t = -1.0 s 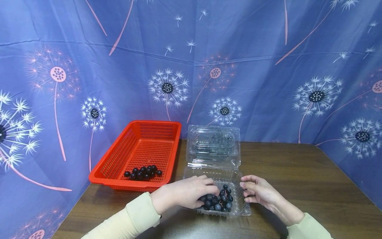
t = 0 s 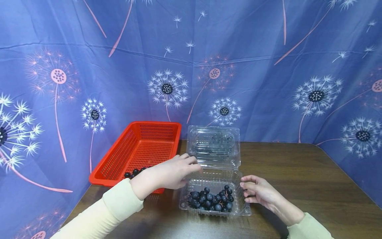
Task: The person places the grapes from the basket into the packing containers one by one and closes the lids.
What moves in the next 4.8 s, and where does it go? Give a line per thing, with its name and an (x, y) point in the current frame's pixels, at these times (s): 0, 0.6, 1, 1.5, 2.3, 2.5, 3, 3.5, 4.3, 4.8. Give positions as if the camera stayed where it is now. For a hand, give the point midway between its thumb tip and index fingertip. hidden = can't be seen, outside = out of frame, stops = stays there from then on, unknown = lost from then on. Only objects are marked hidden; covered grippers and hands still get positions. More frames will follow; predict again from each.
bunch of black grapes: (137, 173) (137, 173) (137, 173) (137, 173) (137, 173) (137, 173) (151, 173) (150, 172) (149, 173) (147, 170)
left hand: (196, 179) (176, 166) (167, 165) (157, 169) (151, 174) (151, 175) (151, 177) (152, 176) (150, 176) (148, 173)

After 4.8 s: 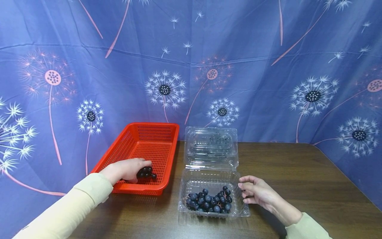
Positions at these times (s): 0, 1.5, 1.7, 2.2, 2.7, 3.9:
bunch of black grapes: (144, 173) (153, 160) (155, 157) (165, 153) (179, 153) (208, 169)
left hand: (146, 175) (153, 164) (157, 161) (167, 155) (182, 155) (212, 171)

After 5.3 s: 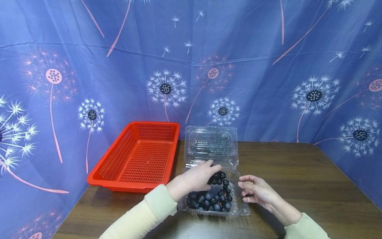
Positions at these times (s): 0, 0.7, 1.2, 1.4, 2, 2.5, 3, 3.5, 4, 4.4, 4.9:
left hand: (220, 181) (220, 181) (219, 181) (219, 181) (218, 182) (215, 185) (207, 192) (199, 200) (193, 204) (187, 205) (182, 203)
right hand: (243, 184) (243, 184) (243, 185) (243, 184) (243, 183) (243, 183) (243, 182) (243, 179) (246, 170) (246, 160) (245, 144)

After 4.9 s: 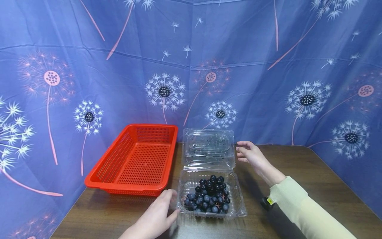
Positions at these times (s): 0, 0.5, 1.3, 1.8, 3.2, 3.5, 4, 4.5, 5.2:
right hand: (242, 146) (241, 137) (238, 130) (237, 128) (237, 129) (238, 130) (239, 131) (240, 132) (242, 136)

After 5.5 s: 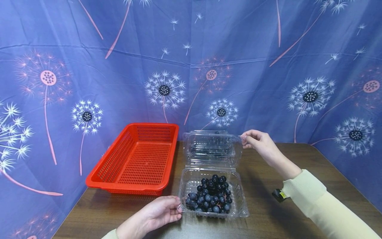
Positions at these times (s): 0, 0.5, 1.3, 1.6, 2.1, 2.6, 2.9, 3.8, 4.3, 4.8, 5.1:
clear plastic clamshell container: (213, 183) (213, 184) (213, 185) (213, 186) (214, 188) (214, 189) stops
right hand: (246, 137) (248, 143) (252, 154) (253, 160) (255, 171) (257, 181) (256, 186) (255, 195) (255, 205) (254, 212) (254, 214)

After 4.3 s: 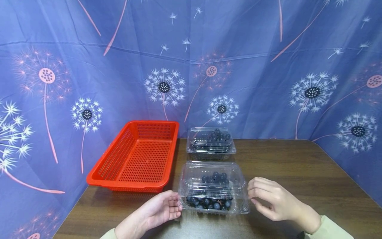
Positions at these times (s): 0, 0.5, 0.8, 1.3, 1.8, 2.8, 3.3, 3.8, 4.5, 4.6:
right hand: (256, 202) (254, 209) (254, 211) (253, 214) (254, 217) (251, 207) (252, 202) (253, 201) (250, 203) (250, 204)

